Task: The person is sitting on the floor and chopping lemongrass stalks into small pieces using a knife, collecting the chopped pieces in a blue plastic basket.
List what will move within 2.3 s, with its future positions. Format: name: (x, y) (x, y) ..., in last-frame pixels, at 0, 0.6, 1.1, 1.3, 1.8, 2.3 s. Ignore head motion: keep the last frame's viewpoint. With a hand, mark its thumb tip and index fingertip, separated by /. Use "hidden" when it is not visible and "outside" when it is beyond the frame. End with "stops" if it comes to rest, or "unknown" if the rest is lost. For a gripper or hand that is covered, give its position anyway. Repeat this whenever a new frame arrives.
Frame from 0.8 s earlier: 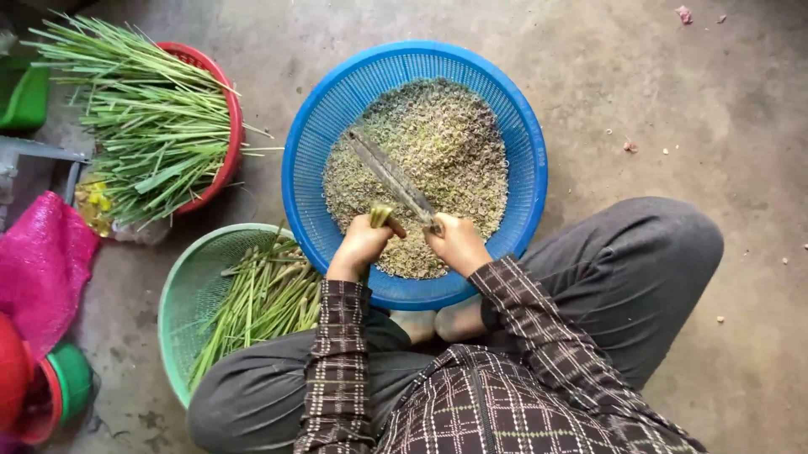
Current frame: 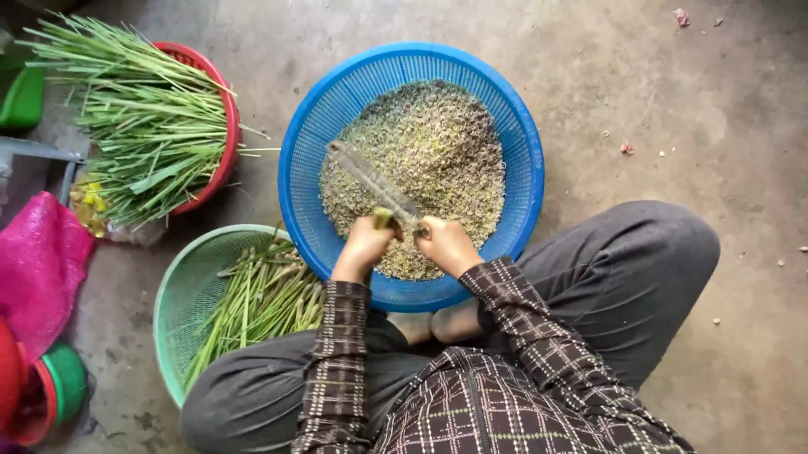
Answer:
large knife: (377, 188) (371, 180) (372, 187) (369, 206) (416, 161) (394, 173)
bunch of lemongrass stalks: (381, 219) (380, 216) (385, 223) (357, 217) (410, 217) (366, 212)
left hand: (393, 239)/(402, 234) (402, 232)/(398, 223) (400, 239)/(399, 233) (402, 230)/(400, 225) (411, 237)/(403, 220) (375, 220)/(373, 209)
right hand: (417, 236)/(421, 239) (416, 228)/(418, 232) (414, 230)/(415, 232) (412, 253)/(416, 252) (396, 224)/(406, 216) (404, 234)/(426, 235)

